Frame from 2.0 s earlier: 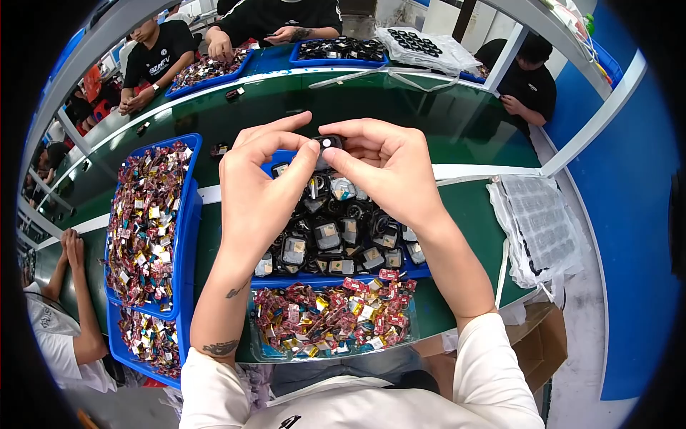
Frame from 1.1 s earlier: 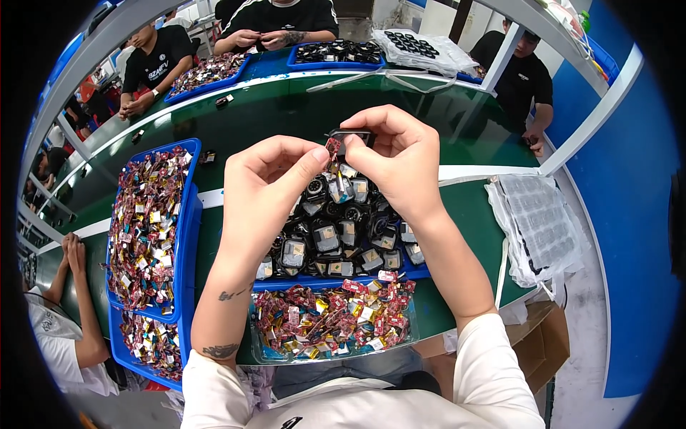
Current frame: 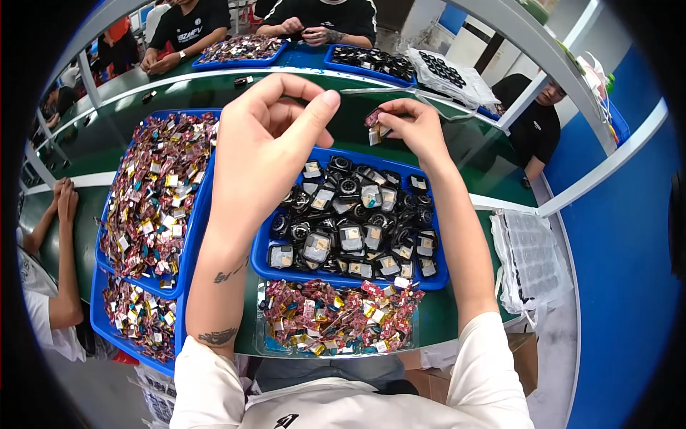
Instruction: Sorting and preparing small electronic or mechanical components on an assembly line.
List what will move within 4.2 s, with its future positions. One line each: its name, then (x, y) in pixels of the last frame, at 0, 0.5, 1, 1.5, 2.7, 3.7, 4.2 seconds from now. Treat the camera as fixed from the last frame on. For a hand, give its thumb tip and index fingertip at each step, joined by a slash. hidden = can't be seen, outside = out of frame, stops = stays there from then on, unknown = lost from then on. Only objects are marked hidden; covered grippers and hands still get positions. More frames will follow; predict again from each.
black watch case: (384, 127) hidden hidden hidden hidden (309, 131) (309, 131)
red circuit board with battery: (373, 119) hidden hidden hidden hidden (303, 133) (303, 133)
red circuit board with battery: hidden hidden hidden (385, 217) (378, 175) (356, 179) (355, 145)
left hand: (335, 98)/(324, 104) (329, 86)/(331, 100) (381, 125)/(369, 139) (386, 207)/(377, 179) (384, 184)/(382, 174) (385, 188)/(381, 191) (390, 152)/(381, 154)
right hand: (379, 117)/(378, 110) (368, 136)/(368, 130) (329, 275)/(329, 266) (395, 203)/(392, 194) (411, 194)/(405, 178) (404, 184)/(401, 188) (365, 243)/(358, 231)

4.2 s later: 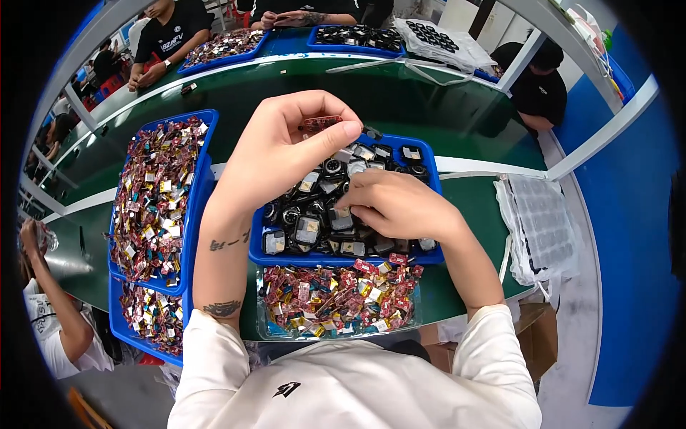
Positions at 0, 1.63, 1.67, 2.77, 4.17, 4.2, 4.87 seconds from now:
red circuit board with battery: (319, 125) (343, 147) (346, 148) (381, 100) (331, 130) (331, 130) hidden
black watch case: (341, 218) (374, 137) (376, 135) (394, 106) (335, 127) (335, 127) hidden
red circuit board with battery: hidden hidden hidden hidden (290, 251) (297, 238) (370, 171)
left hand: (355, 126)/(349, 130) (363, 141)/(362, 135) (363, 141)/(362, 134) (298, 70)/(295, 88) (325, 109)/(328, 111) (326, 116)/(328, 118) (360, 172)/(368, 118)
right hand: (357, 222)/(349, 209) (380, 139)/(374, 123) (382, 139)/(377, 122) (386, 97)/(385, 91) (304, 255)/(293, 241) (311, 244)/(301, 227) (384, 167)/(371, 142)

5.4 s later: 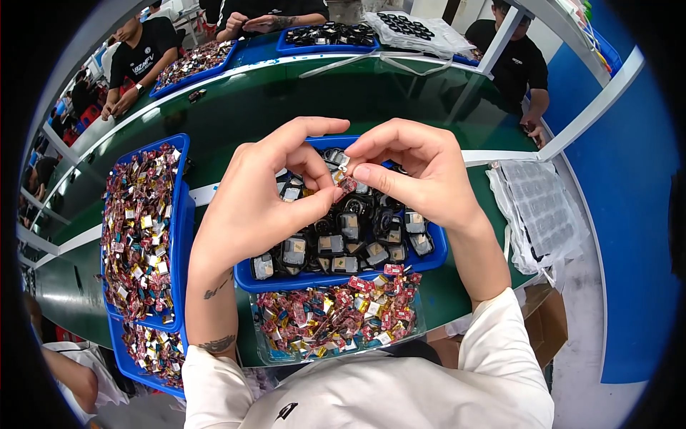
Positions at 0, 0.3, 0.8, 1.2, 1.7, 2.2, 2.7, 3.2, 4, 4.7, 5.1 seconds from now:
red circuit board with battery: (344, 182) (338, 158) (326, 153) (331, 169) (318, 166) (294, 156) (276, 141) (275, 147) (300, 167) (349, 147) (358, 144)
black watch case: hidden hidden hidden hidden hidden hidden hidden (352, 142) (344, 161) (368, 138) (374, 143)
left hand: (335, 189)/(345, 130) (336, 170)/(336, 120) (333, 159)/(323, 123) (344, 181)/(343, 162) (346, 171)/(344, 160) (333, 154)/(332, 152) (313, 139)/(310, 138) (315, 143)/(309, 148) (324, 162)/(314, 164) (344, 157)/(337, 157) (352, 153)/(344, 154)
right hand: (360, 168)/(351, 149) (349, 170)/(341, 147) (356, 160)/(347, 139) (362, 155)/(354, 134) (371, 158)/(373, 159) (370, 186)/(370, 180) (355, 182)/(367, 170) (359, 136)/(356, 126) (342, 169)/(331, 147) (370, 135)/(368, 120) (366, 145)/(375, 134)

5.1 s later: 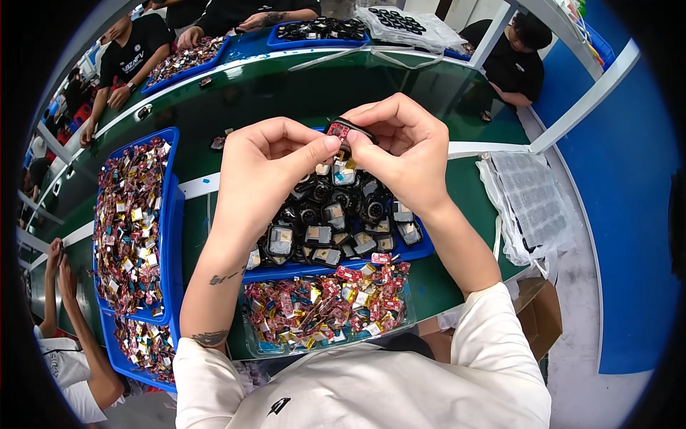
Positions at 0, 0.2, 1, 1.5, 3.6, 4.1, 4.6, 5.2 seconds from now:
red circuit board with battery: (341, 132) (338, 133) (323, 131) (314, 131) (314, 131) (314, 131) (314, 131) hidden
black watch case: (357, 131) (353, 133) (334, 132) (323, 132) (323, 132) (323, 132) (323, 132) hidden
red circuit board with battery: hidden hidden hidden hidden (321, 157) (302, 165) (289, 160) (259, 145)
left hand: (334, 140)/(327, 142) (321, 139)/(304, 138) (275, 87)/(284, 103) (279, 94)/(287, 108) (311, 160)/(307, 151) (317, 168)/(312, 149) (322, 160)/(320, 161) (294, 143)/(290, 149)
right hand: (349, 132)/(357, 122) (340, 139)/(344, 120) (348, 113)/(354, 101) (285, 305)/(279, 296) (336, 157)/(346, 143) (344, 148)/(335, 135) (346, 153)/(349, 161) (350, 182)/(340, 168)

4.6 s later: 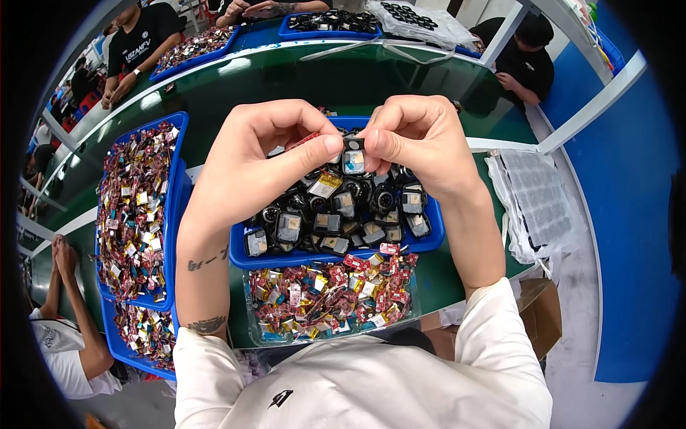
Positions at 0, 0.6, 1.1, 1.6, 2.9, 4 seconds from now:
red circuit board with battery: (307, 142) (277, 123) (278, 126) (280, 126) (302, 135) (350, 120)
black watch case: hidden hidden hidden (353, 169) (337, 130) (366, 116)
left hand: (340, 143)/(337, 144) (313, 124)/(308, 130) (313, 132)/(310, 131) (316, 131)/(307, 132) (323, 127)/(320, 124) (342, 128)/(338, 132)
right hand: (365, 136)/(366, 145) (363, 169)/(354, 155) (351, 199)/(352, 188) (361, 165)/(346, 152) (344, 126)/(334, 112) (362, 111)/(364, 103)

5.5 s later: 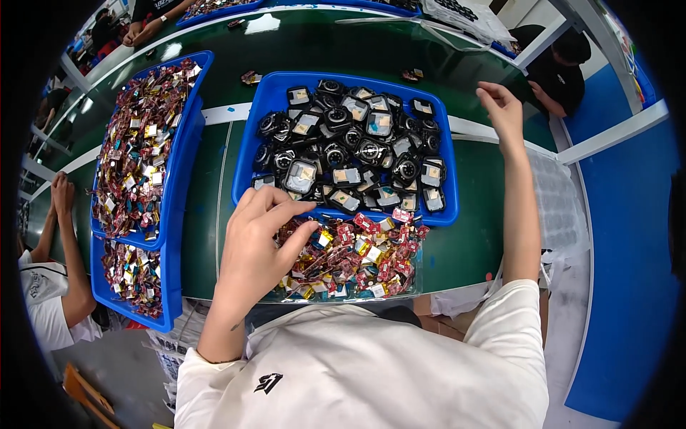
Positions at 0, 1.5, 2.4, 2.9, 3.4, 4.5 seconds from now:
red circuit board with battery: hidden (351, 220) (348, 232) (329, 239) (345, 251) (315, 242)
black watch case: (387, 197) (387, 197) (387, 197) (387, 197) (387, 197) (414, 175)
left hand: (308, 223)/(307, 205) (336, 231)/(329, 206) (330, 244)/(327, 229) (330, 247)/(324, 226) (342, 252)/(337, 246) (321, 243)/(322, 239)
right hand: (482, 96)/(482, 90) (364, 226)/(366, 211) (360, 232)/(362, 226) (364, 242)/(353, 222) (357, 245)/(363, 244) (425, 180)/(421, 164)

